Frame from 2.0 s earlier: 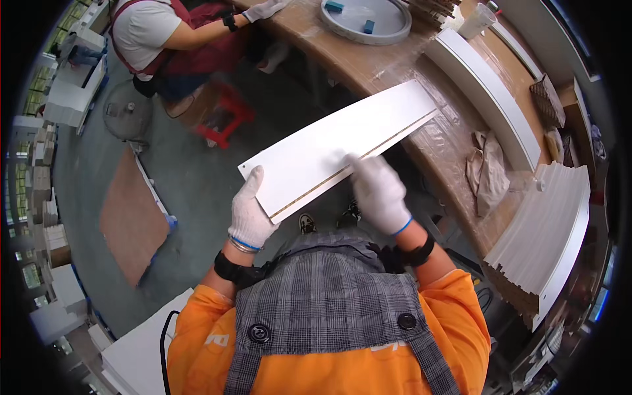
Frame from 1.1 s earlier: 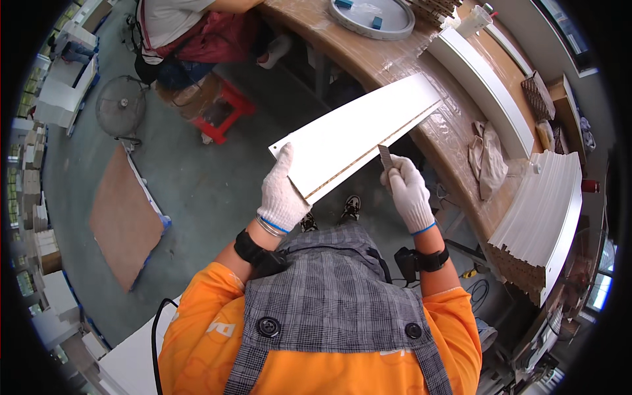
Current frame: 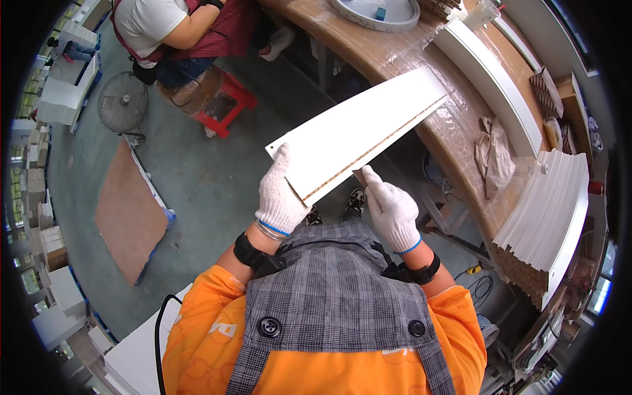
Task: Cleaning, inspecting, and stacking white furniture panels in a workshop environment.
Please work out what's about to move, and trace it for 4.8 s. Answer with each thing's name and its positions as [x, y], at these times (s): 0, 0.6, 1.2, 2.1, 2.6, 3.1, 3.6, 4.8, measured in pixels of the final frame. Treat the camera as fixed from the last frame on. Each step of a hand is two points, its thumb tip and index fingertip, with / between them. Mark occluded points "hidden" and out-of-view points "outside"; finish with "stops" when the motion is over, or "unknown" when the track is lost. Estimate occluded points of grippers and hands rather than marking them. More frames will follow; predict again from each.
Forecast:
small metal scraper blade: [360, 177] [377, 169] [366, 177] [361, 181] [370, 177] [363, 180] stops
right hand: [375, 187]/[372, 163] [382, 185]/[383, 162] [377, 193]/[373, 169] [371, 197]/[369, 173] [376, 194]/[375, 170] [371, 195]/[370, 171] [371, 197]/[366, 176] [372, 198]/[368, 178]

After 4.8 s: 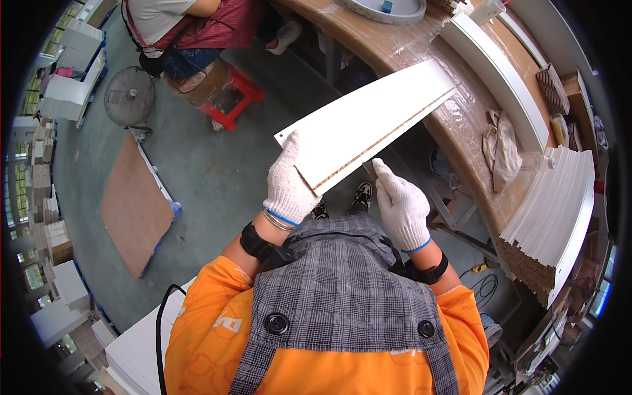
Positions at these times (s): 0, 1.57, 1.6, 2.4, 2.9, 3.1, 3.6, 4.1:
small metal scraper blade: [369, 168] [365, 166] [379, 157] [396, 100] [354, 96] hidden hidden hidden
left hand: [291, 134]/[321, 129] [290, 132]/[319, 128] [290, 133]/[319, 128] [268, 136]/[316, 128] [261, 146]/[316, 125] [258, 146]/[313, 129] [267, 139]/[318, 111] [270, 137]/[313, 111]
right hand: [380, 185]/[376, 165] [384, 175]/[379, 156] [389, 166]/[386, 146] [403, 110]/[405, 103] [362, 107]/[357, 95] [339, 176]/[328, 165] [367, 110]/[364, 92] [377, 71]/[374, 59]

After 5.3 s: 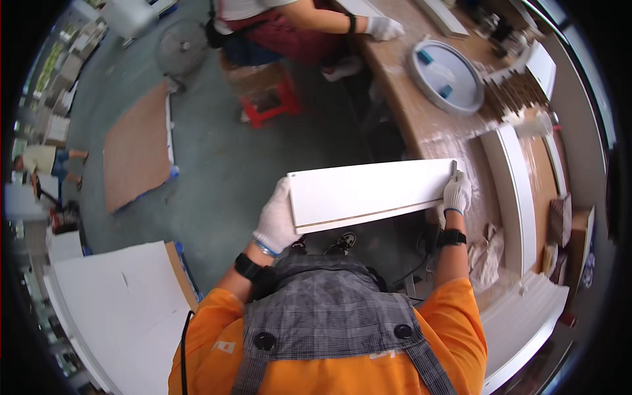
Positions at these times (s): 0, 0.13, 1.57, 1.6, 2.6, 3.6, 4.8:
long white grooved panel: [375, 192] [382, 191] [383, 214] [383, 214] [387, 219] [387, 223] [387, 236]
small metal scraper blade: [454, 169] hidden [462, 198] [461, 198] hidden hidden hidden
left hand: [286, 179]/[310, 176] [288, 186]/[304, 182] [277, 187]/[301, 186] [281, 187]/[304, 187] [303, 206]/[307, 194] [308, 212]/[313, 201] [311, 256]/[325, 229]
right hand: [453, 176]/[451, 176] [417, 178]/[416, 168] [452, 207]/[457, 198] [463, 207]/[471, 198] [454, 212]/[457, 201] [435, 215]/[444, 199] [367, 234]/[379, 208]

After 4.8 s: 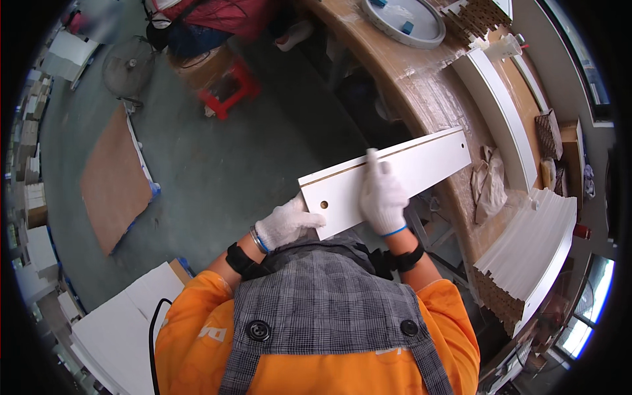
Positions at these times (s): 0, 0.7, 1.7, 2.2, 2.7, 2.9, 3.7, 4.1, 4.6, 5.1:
long white grooved panel: [393, 176] [390, 177] [392, 177] [388, 169] [387, 165] [389, 165] [374, 136] hidden hidden hidden
left hand: [322, 219]/[327, 188] [324, 219]/[331, 185] [326, 223]/[337, 187] [276, 161]/[335, 168] [274, 155]/[329, 162] [270, 153]/[329, 161] [284, 139]/[293, 146] unknown
right hand: [371, 181]/[375, 151] [327, 209]/[318, 176] [339, 203]/[332, 176] [352, 210]/[344, 197] [328, 215]/[318, 198] [361, 191]/[356, 169] [393, 156]/[395, 147] [426, 152]/[427, 148] [440, 206]/[442, 202] [442, 225]/[444, 223]

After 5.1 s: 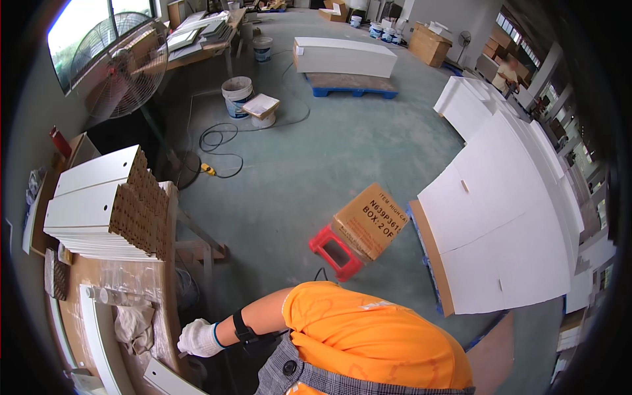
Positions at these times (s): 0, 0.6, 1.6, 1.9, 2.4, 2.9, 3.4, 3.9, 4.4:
small metal scraper blade: hidden hidden hidden hidden hidden [181, 361] [167, 359] outside outside
right hand: [194, 350]/[192, 347] [182, 351]/[180, 346] [188, 355]/[186, 353] [188, 355]/[186, 354] [191, 358]/[184, 356] [187, 350]/[185, 350] [170, 354]/[168, 352] outside outside

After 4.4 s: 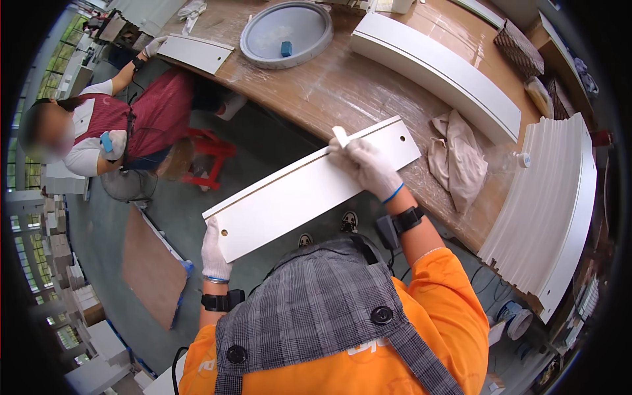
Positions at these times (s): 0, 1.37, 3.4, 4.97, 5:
long white grooved panel: [310, 188] [277, 194] hidden hidden hidden
small metal scraper blade: [341, 137] [407, 108] hidden hidden hidden
beige cloth rag: [457, 160] [442, 262] hidden hidden hidden
left hand: [210, 220]/[225, 211] [184, 210]/[203, 199] [193, 221]/[215, 216] [207, 233]/[207, 215] [207, 233]/[206, 215]
right hand: [353, 143]/[345, 145] [465, 244]/[461, 232] [221, 294]/[179, 283] [234, 318]/[195, 314] [235, 319]/[196, 316]

